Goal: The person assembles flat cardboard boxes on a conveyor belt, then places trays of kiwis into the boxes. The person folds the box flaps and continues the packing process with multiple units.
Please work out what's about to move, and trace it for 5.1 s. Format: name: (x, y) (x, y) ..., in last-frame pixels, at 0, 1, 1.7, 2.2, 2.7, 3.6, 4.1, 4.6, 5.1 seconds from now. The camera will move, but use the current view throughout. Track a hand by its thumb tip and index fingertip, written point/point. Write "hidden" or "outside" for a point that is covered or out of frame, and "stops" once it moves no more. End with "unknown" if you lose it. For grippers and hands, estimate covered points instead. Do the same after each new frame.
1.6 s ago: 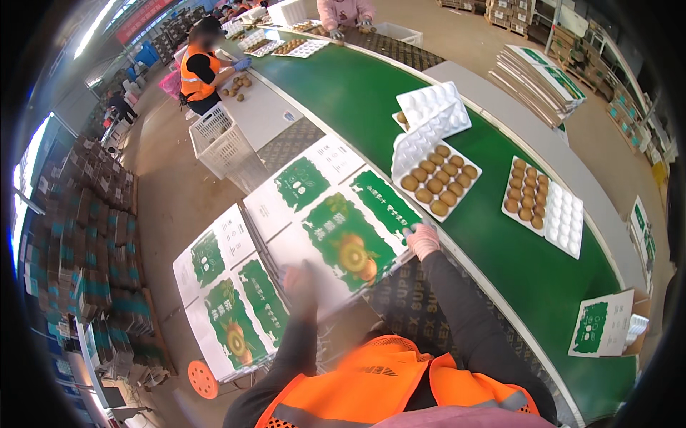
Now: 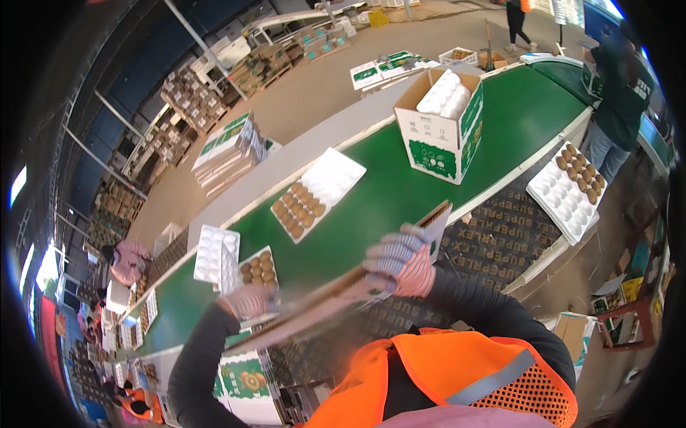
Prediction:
green and white cardboard kiwi box: (343, 291) (371, 264) (380, 275) (458, 245) (454, 240) (412, 267) (428, 279) (418, 276) (431, 272)
white clamshell tray of kiwis: (316, 195) (316, 195) (316, 195) (316, 195) (316, 195) (344, 177) (368, 191) (373, 191) (324, 172)
left hand: (278, 316)/(279, 307) (341, 293)/(343, 275) (340, 284)/(319, 268) (384, 261)/(391, 258) (468, 311)/(468, 307) (362, 154)/(356, 137) (340, 184)/(329, 199) (343, 178)/(349, 180) (283, 155)/(296, 152)
right hand: (369, 278)/(366, 265) (386, 310)/(397, 289) (404, 227)/(402, 214) (530, 254)/(522, 239) (558, 214)/(550, 203) (445, 197)/(463, 196) (461, 201)/(472, 193) (457, 199)/(466, 190) (445, 185)/(456, 182)

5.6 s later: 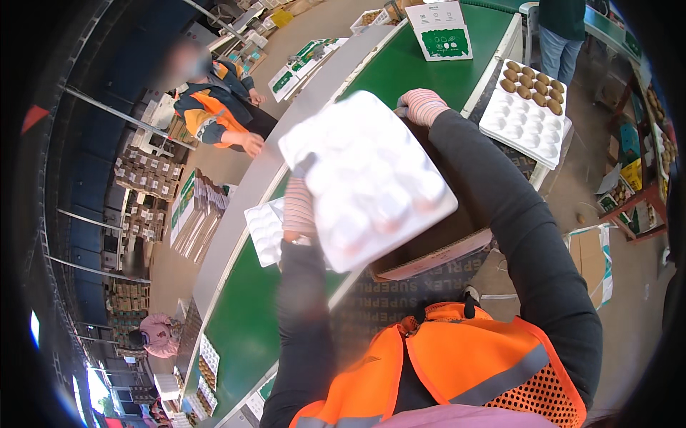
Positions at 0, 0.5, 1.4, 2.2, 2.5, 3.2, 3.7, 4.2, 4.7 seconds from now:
green and white cardboard kiwi box: (439, 219) (401, 204) (413, 204) (478, 170) (481, 173) (476, 168) (484, 160) (437, 182) (451, 191)
white clamshell tray of kiwis: (368, 180) (432, 201) (425, 220) (459, 201) (470, 194) (474, 169) (476, 150) (445, 190) (452, 194)
white clamshell tray of kiwis: (209, 362) (209, 362) (209, 362) (209, 362) (209, 362) (219, 343) (231, 324) (300, 286) (318, 277)
left hand: (302, 158)/(315, 154) (418, 172)/(414, 173) (383, 209)/(362, 190) (403, 252)/(407, 250) (345, 292)/(343, 286) (241, 335)/(238, 336) (287, 295)/(275, 281) (301, 293)/(294, 294) (323, 281)/(319, 271)
right hand: (405, 114)/(404, 109) (394, 115)/(396, 112) (397, 111)/(401, 107) (470, 209)/(446, 179) (452, 211)/(449, 206) (449, 160)/(459, 159) (455, 179)/(449, 156) (427, 215)/(421, 188) (439, 278)/(426, 253)

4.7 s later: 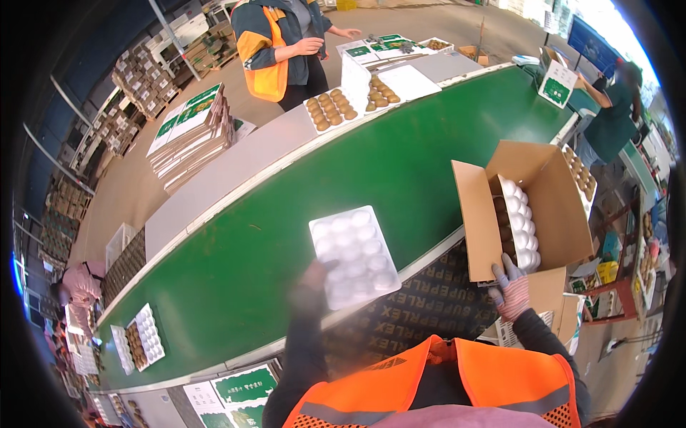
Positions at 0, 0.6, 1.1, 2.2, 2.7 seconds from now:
green and white cardboard kiwi box: (522, 223) (516, 229) (512, 223) (493, 220) (507, 221)
white clamshell tray of kiwis: (355, 257) (433, 285) (604, 226) (573, 226) (530, 229)
left hand: (336, 264)/(331, 251) (347, 278)/(353, 263) (498, 228)/(473, 197) (495, 242)/(486, 240) (500, 291)/(485, 257)
right hand: (493, 293)/(494, 266) (478, 284)/(475, 274) (459, 277)/(450, 261) (488, 206)/(487, 192) (469, 205)/(470, 196)

